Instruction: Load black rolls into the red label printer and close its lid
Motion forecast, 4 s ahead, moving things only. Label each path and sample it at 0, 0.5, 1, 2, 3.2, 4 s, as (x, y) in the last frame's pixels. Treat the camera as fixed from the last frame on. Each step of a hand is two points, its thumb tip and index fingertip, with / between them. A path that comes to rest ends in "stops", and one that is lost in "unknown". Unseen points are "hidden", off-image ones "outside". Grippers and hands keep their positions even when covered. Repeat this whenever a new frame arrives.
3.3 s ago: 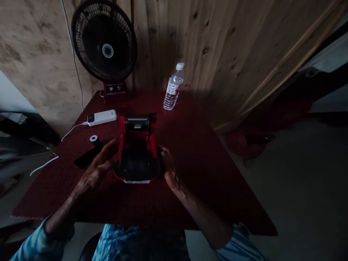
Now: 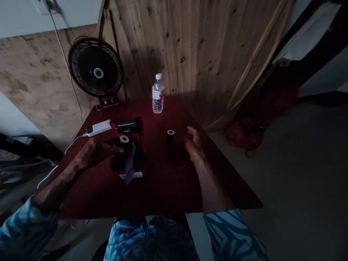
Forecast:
left hand: (122, 149)/(124, 138) (132, 148)/(136, 147) (127, 151)/(130, 150) (125, 172)/(130, 167) (114, 151)/(118, 139) (117, 157)/(116, 140)
right hand: (184, 140)/(185, 128) (183, 135)/(184, 127) (183, 134)/(183, 126) (144, 118)/(137, 121) (149, 146)/(146, 138) (150, 147)/(147, 141)

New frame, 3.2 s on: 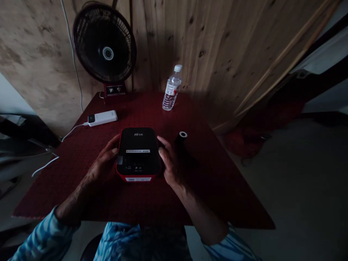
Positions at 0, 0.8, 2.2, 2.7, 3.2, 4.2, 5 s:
black roll with white core: (181, 140) (181, 140) (181, 140) (181, 140) (181, 140) (157, 171) (130, 153)
left hand: (120, 149)/(124, 134) (122, 155)/(121, 135) (138, 145)/(145, 141) unknown
right hand: (160, 148)/(157, 138) (161, 149)/(157, 141) (160, 147)/(155, 140) (160, 148)/(157, 140) (195, 133)/(194, 120) (176, 183)/(166, 163) (158, 175)/(161, 141)

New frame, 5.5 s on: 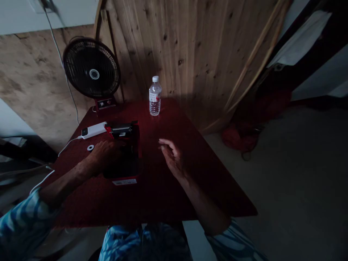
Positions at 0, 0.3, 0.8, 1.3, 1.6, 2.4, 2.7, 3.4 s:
left hand: (118, 151)/(126, 146) (123, 151)/(130, 154) (120, 168)/(123, 162) (117, 173)/(123, 173) (117, 179)/(124, 174) (109, 170)/(115, 158) (107, 170)/(115, 159) (108, 162)/(111, 150)
right hand: (162, 146)/(159, 141) (160, 148)/(155, 145) (159, 150)/(153, 147) (159, 150)/(155, 147) (141, 131)/(140, 123) (142, 159)/(133, 157) (143, 162)/(134, 159) (149, 155)/(142, 152)

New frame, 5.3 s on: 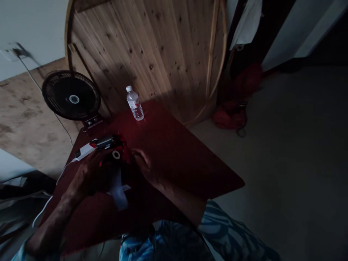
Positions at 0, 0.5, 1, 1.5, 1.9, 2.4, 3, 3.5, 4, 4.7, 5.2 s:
black roll with white core: (113, 158) (129, 163) (159, 135) (160, 138) stops
black roll with white core: (87, 171) (87, 171) (87, 171) (87, 172) (80, 165) (85, 166) (114, 159) hidden hidden hidden hidden
left hand: (111, 161)/(115, 154) (127, 169)/(125, 160) (74, 171)/(75, 168) (88, 172)/(88, 169) (84, 166)/(84, 158) (84, 169)/(79, 161) (111, 162)/(116, 152) (115, 162)/(121, 158) (120, 159)/(123, 164) (96, 170)/(101, 164) (97, 172)/(102, 167)
right hand: (134, 156)/(130, 151) (128, 172)/(126, 156) (159, 136)/(159, 130) (160, 140)/(160, 134) (172, 140)/(168, 131) (174, 136)/(171, 130) (172, 136)/(169, 132) (172, 137)/(168, 134) (170, 136)/(167, 136) (117, 171)/(111, 161) (120, 182)/(114, 186)

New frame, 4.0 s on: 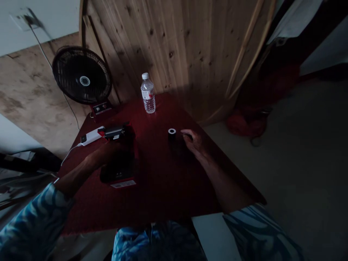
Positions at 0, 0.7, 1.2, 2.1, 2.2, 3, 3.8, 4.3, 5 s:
red label printer with black lid: (120, 157) (120, 157) (120, 157) (120, 163) (118, 164) (126, 161) (125, 164) (124, 160) (125, 159)
left hand: (126, 151)/(129, 157) (101, 160)/(106, 153) (101, 161)/(106, 156) (99, 169)/(108, 158) (98, 170)/(107, 157) (95, 167)/(96, 152) (108, 171)/(109, 149) (108, 170)/(109, 150) (121, 161)/(129, 162)
right hand: (183, 135)/(179, 133) (124, 165)/(118, 154) (125, 177)/(119, 180) (126, 185)/(119, 181) (130, 169)/(124, 160) (153, 161)/(146, 149) (142, 168)/(138, 164) (145, 158)/(140, 155) (142, 160)/(138, 155)

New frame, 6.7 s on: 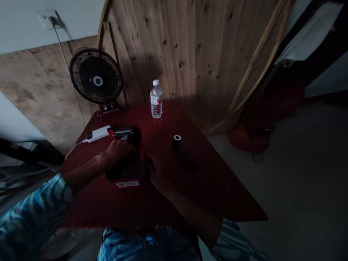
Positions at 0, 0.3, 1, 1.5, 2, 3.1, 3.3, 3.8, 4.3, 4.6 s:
black roll with white core: (177, 143) (177, 143) (177, 143) (177, 143) (177, 146) (108, 165) (123, 158) hidden hidden hidden
black roll with white core: hidden hidden (97, 148) (95, 154) stops
left hand: (128, 149)/(130, 152) (128, 153)/(130, 154) (101, 151)/(101, 144) (97, 159)/(96, 149) (84, 153)/(77, 144) (103, 174)/(108, 162) (120, 162)/(125, 152) (123, 151)/(129, 149) unknown

